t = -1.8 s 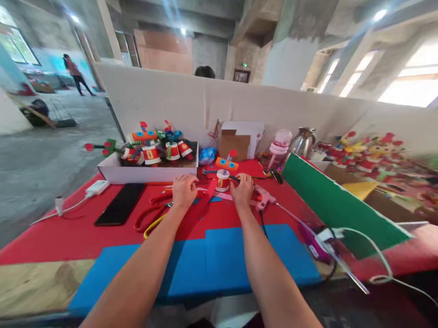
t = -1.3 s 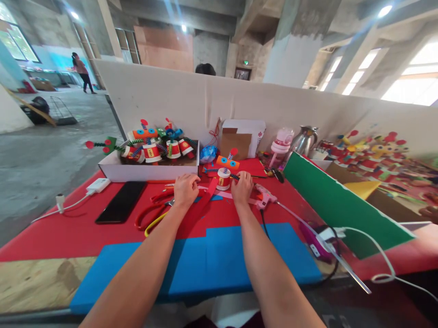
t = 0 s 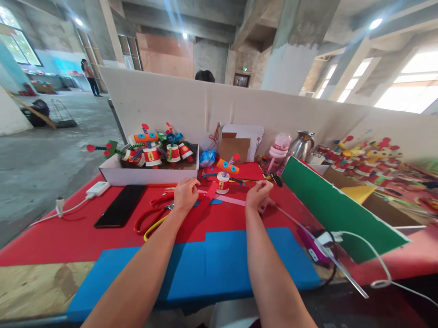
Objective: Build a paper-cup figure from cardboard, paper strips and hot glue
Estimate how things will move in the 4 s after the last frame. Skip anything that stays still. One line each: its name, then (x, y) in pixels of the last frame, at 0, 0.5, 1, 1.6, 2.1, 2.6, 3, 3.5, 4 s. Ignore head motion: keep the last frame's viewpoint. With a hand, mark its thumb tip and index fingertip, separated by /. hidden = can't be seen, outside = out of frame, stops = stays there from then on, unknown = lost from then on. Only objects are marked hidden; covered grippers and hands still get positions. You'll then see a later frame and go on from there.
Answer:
left hand: (192, 188)/(200, 187) (194, 189)/(202, 187) (195, 189)/(203, 189) (195, 190)/(203, 189) (211, 152)/(213, 150) (223, 154)/(218, 156) (221, 155)/(216, 159) (220, 154)/(218, 158) (224, 157)/(220, 158)
right hand: (262, 184)/(260, 180) (235, 181)/(239, 172) (228, 175)/(231, 166) (232, 169)/(229, 168) (232, 169)/(228, 173) stops

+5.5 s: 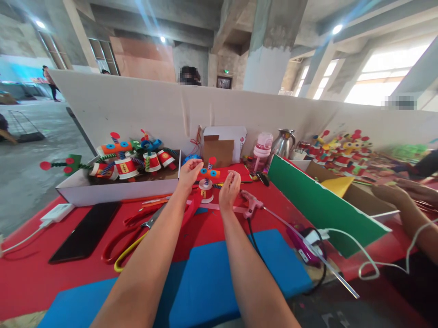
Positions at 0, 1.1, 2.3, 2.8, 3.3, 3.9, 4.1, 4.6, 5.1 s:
red paper strip: hidden hidden (175, 211) (191, 219) (190, 219) (193, 227) (193, 227) hidden hidden
left hand: (205, 162)/(202, 162) (191, 207)/(194, 201) (173, 195)/(171, 188) (188, 198)/(184, 191) (180, 202)/(184, 192) (178, 210)/(184, 202) (175, 207)/(180, 201) (178, 197)/(181, 199) (193, 138)/(194, 142)
right hand: (232, 174)/(227, 174) (200, 191)/(198, 199) (200, 189)/(197, 197) (185, 205)/(192, 208) (190, 205)/(195, 213) (190, 207)/(193, 209) (189, 202)/(191, 208) (183, 203)/(184, 213) (181, 210)/(180, 219)

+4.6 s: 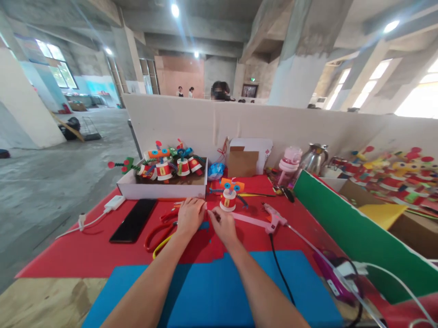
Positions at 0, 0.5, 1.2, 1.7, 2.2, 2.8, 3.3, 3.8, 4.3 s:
brown cardboard sheet: (242, 162) (242, 162) (243, 142) (236, 189) (262, 224) (265, 243) (255, 239) (251, 251) (283, 245)
scissors with red and yellow handles: (162, 238) (162, 238) (162, 238) (162, 238) (162, 238) (162, 238) (162, 238) (162, 238) (174, 230)
left hand: (205, 204)/(206, 206) (221, 150)/(222, 154) (228, 134)/(227, 137) (190, 199)/(184, 199) (223, 248)/(219, 250) (235, 266)/(229, 266) (228, 258)/(224, 259) (224, 268)/(223, 272) (155, 247)/(158, 242)
right hand: (209, 211)/(209, 220) (207, 216)/(205, 225) (206, 218)/(204, 223) (206, 224)/(206, 227) (243, 241)/(241, 252) (243, 263)/(241, 287) (240, 271)/(243, 289) (258, 283)/(255, 286) (262, 258)/(260, 271)

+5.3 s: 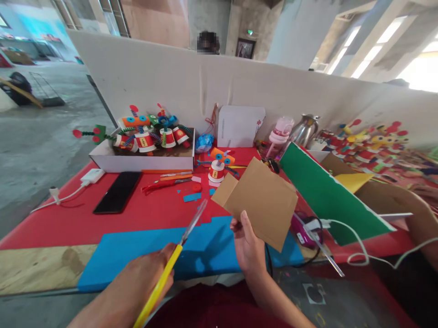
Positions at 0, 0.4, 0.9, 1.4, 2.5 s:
scissors with red and yellow handles: (174, 255) (196, 247) (202, 243) (202, 244) (206, 242)
left hand: (173, 268)/(174, 267) (190, 261)/(195, 249) (195, 258)/(199, 248) (193, 262)/(199, 251) (198, 259)/(203, 249)
right hand: (244, 211)/(244, 210) (242, 215)/(239, 217) (239, 218)/(237, 220) (238, 219)/(238, 222) (236, 222)/(235, 227)

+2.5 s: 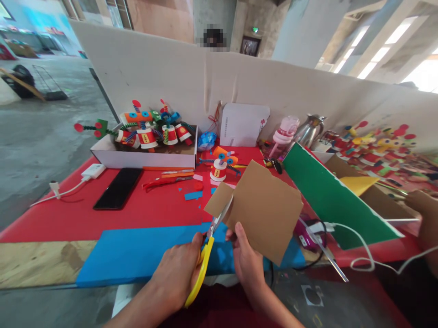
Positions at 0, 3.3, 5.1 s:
brown cardboard sheet: (263, 210) (261, 205) (237, 135)
scissors with red and yellow handles: (207, 242) (163, 243) hidden
left hand: (199, 259)/(203, 249) (168, 251)/(165, 265) unknown
right hand: (238, 223)/(238, 228) (237, 219)/(233, 236) (248, 140)/(251, 133)

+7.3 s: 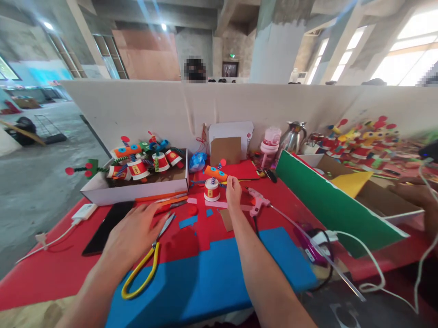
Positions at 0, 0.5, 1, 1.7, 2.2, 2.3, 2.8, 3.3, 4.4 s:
left hand: (166, 213)/(162, 211) (206, 173)/(205, 174) (204, 181)/(202, 184) (203, 183)/(204, 183) (203, 183)/(203, 183) (203, 182)/(203, 181) (195, 179)/(195, 180) (200, 177)/(199, 168) (207, 181)/(206, 175)
right hand: (230, 177)/(226, 181) (227, 179)/(223, 179) (226, 178)/(222, 175) (213, 183)/(213, 181) (214, 181)/(213, 179) (216, 180)/(215, 179) (228, 179)/(228, 176) (223, 176)/(222, 175) (210, 183)/(211, 180)

